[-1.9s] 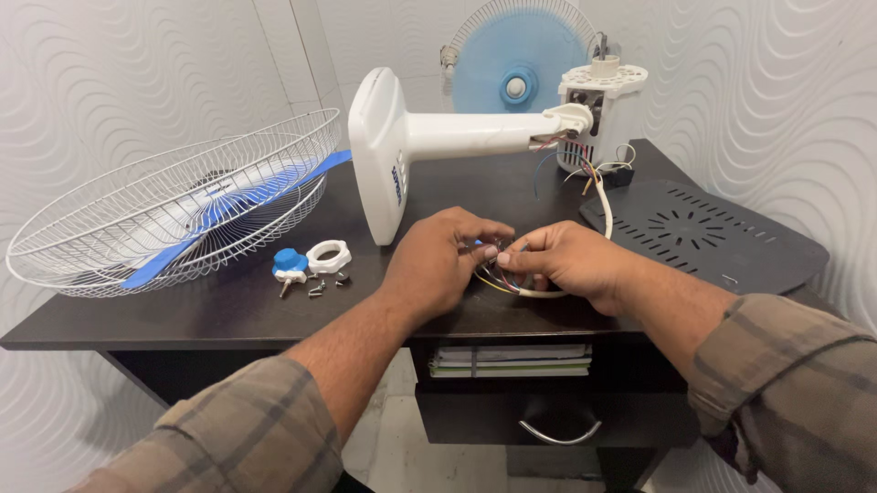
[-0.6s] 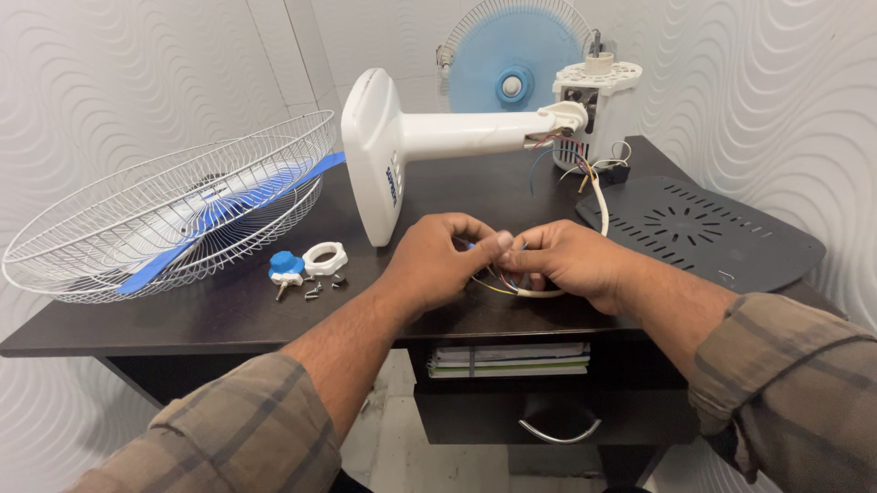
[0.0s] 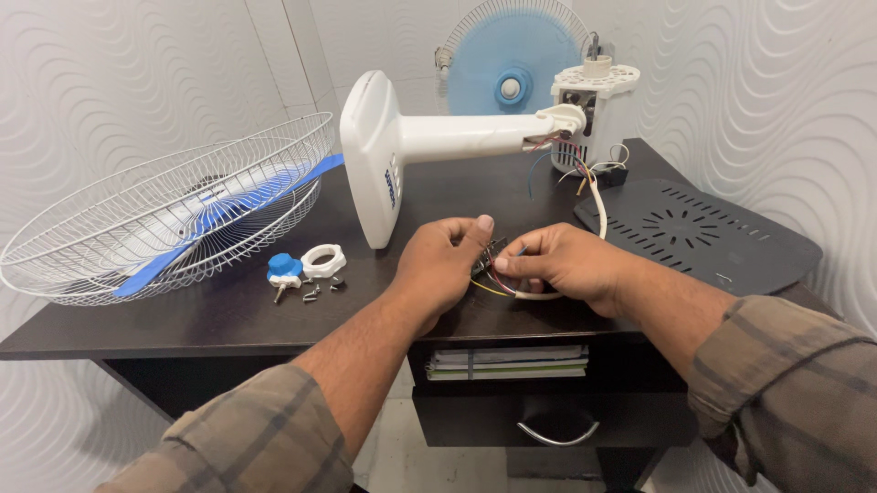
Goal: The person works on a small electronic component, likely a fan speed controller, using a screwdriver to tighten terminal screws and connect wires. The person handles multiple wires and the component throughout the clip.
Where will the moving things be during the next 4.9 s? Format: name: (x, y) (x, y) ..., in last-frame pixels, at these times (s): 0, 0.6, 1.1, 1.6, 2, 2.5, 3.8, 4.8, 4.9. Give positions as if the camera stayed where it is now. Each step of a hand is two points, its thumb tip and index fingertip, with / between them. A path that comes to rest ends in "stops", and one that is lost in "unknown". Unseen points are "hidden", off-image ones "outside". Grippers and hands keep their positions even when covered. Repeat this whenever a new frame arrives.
left hand: (489, 214)/(492, 237) (483, 259)/(478, 240) (499, 252)/(500, 241) (487, 266)/(481, 254) (484, 247)/(493, 245) (501, 245)/(494, 252) (493, 270)/(479, 267) (478, 212)/(477, 236) (500, 227)/(489, 240)

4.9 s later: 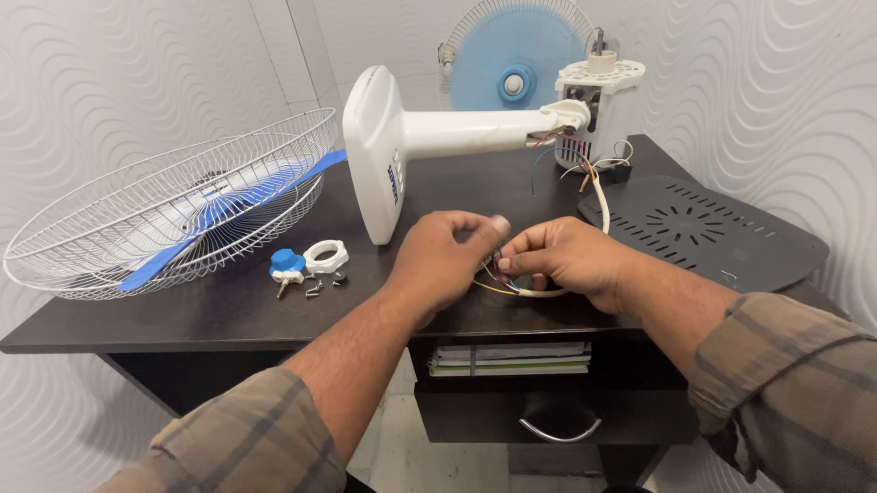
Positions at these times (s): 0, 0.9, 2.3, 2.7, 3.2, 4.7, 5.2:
left hand: (501, 226)/(489, 239) (498, 238)/(506, 249) (521, 269)/(479, 219) (513, 274)/(490, 270) (497, 275)/(487, 276) (495, 280)/(483, 286) (499, 283)/(488, 289)
right hand: (501, 266)/(501, 271) (498, 267)/(503, 274) (506, 247)/(504, 257) (506, 255)/(507, 255) (511, 256)/(509, 263) (511, 256)/(516, 260) (514, 245)/(527, 266)

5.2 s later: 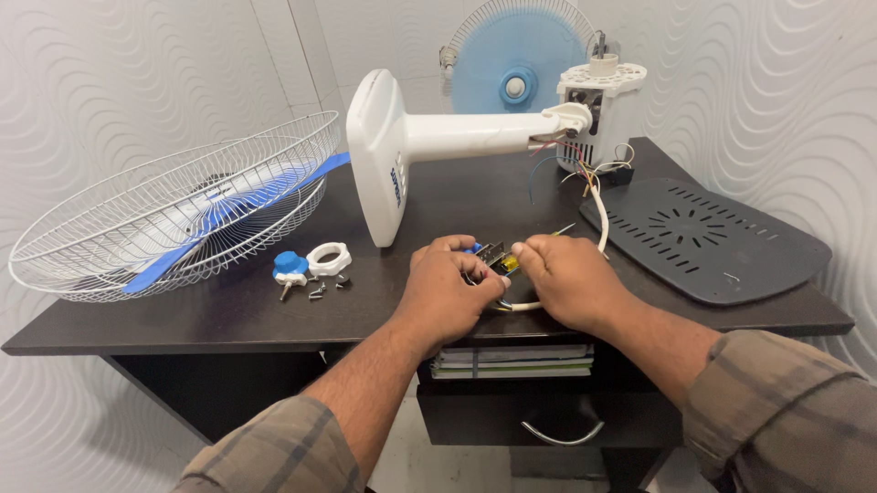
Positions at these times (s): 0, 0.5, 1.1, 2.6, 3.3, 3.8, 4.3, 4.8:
right hand: (518, 249)/(531, 270) (522, 265)/(506, 254) (522, 270)/(517, 266) (529, 246)/(539, 268) (533, 246)/(540, 266) (526, 256)/(531, 262) (520, 267)/(516, 246) (521, 259)/(526, 265)

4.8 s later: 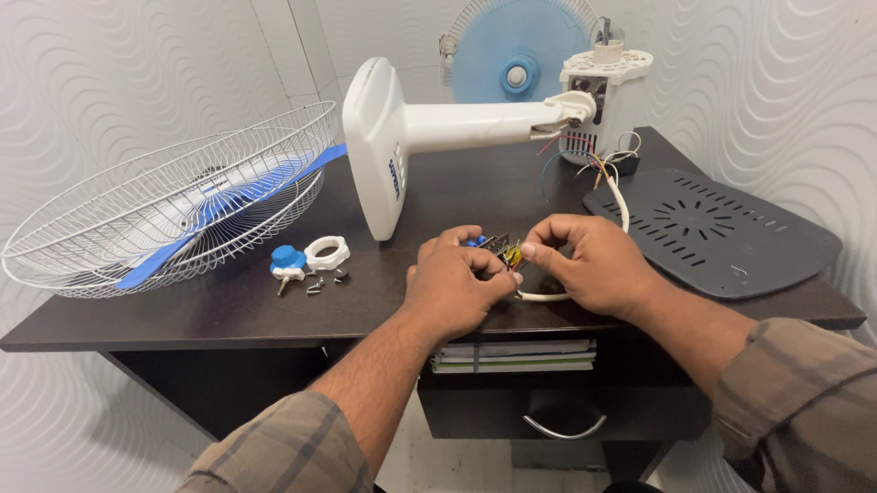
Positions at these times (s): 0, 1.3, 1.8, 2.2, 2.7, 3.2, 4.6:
black fan speed switch with blue buttons: (489, 249) (485, 251) (482, 247) (481, 247) (476, 260) (479, 262) (490, 272)
white cable with coloured wire ends: (536, 297) (538, 283) (531, 280) (529, 279) (527, 281) stops
left hand: (517, 284)/(505, 290) (510, 265)/(506, 267) (501, 256)/(495, 249) (504, 252)/(493, 262) (507, 250)/(506, 237) (504, 250)/(509, 243) (509, 240)/(508, 246)
right hand: (525, 250)/(530, 256) (581, 219)/(592, 217) (569, 205)/(562, 194) (547, 209)/(543, 202) (539, 211)/(536, 209) (542, 204)/(537, 210) (534, 211)/(530, 211)

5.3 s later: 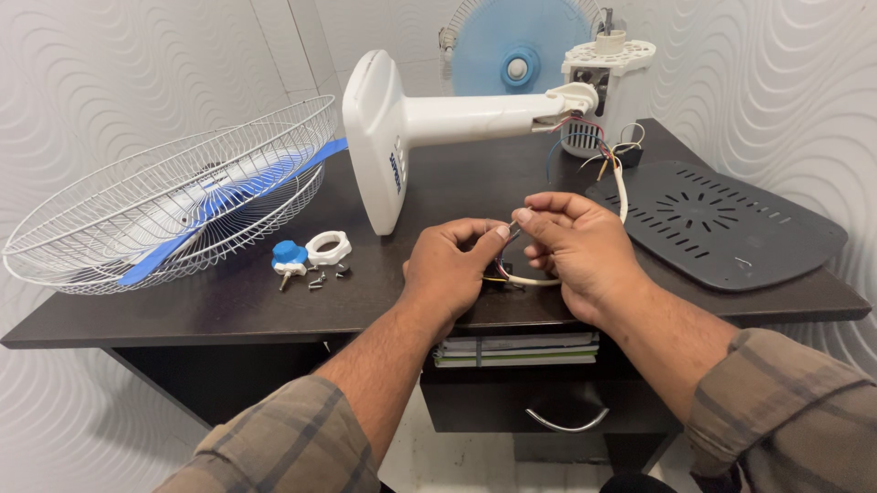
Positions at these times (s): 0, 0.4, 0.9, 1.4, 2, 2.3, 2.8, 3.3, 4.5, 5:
left hand: (508, 232)/(508, 237) (507, 233)/(507, 239) (502, 235)/(505, 243) (496, 242)/(496, 251) (491, 232)/(491, 237) (490, 230)/(492, 233) (491, 231)/(498, 237) (491, 238)/(498, 243) stops
right hand: (523, 214)/(527, 206) (520, 217)/(522, 207) (516, 221)/(516, 214) (515, 220)/(517, 213) (532, 208)/(536, 177) (505, 234)/(513, 211) (497, 235)/(502, 227) (498, 216)/(492, 223) (489, 221)/(485, 230) (493, 219)/(488, 229)

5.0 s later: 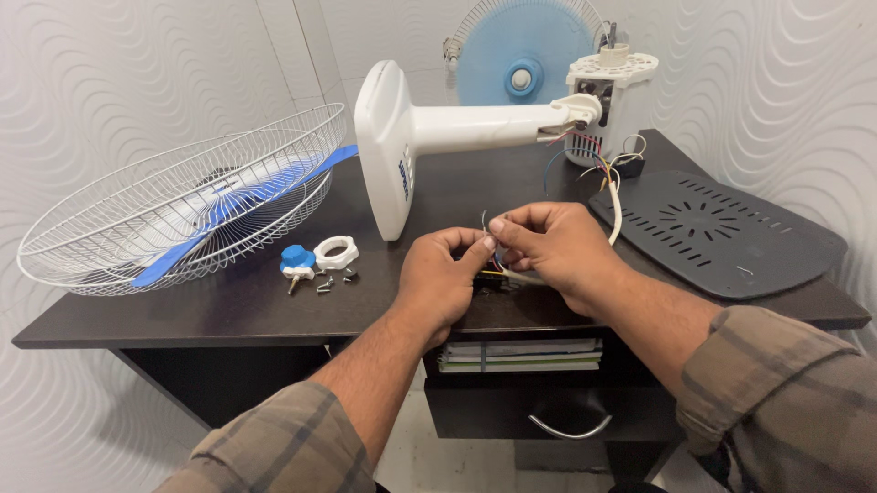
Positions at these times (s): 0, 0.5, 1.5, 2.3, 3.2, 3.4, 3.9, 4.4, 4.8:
white cable with coloured wire ends: (523, 278) (522, 276) (524, 271) (522, 274) (524, 269) (523, 266) (522, 266) (521, 267) (516, 257)
right hand: (495, 223)/(491, 233) (503, 223)/(500, 235) (509, 214)/(496, 226) (509, 233)/(498, 220) (501, 222)/(497, 234) (499, 224)/(494, 235) (492, 234)/(496, 246) (493, 242)/(509, 258) (507, 261)/(506, 235)

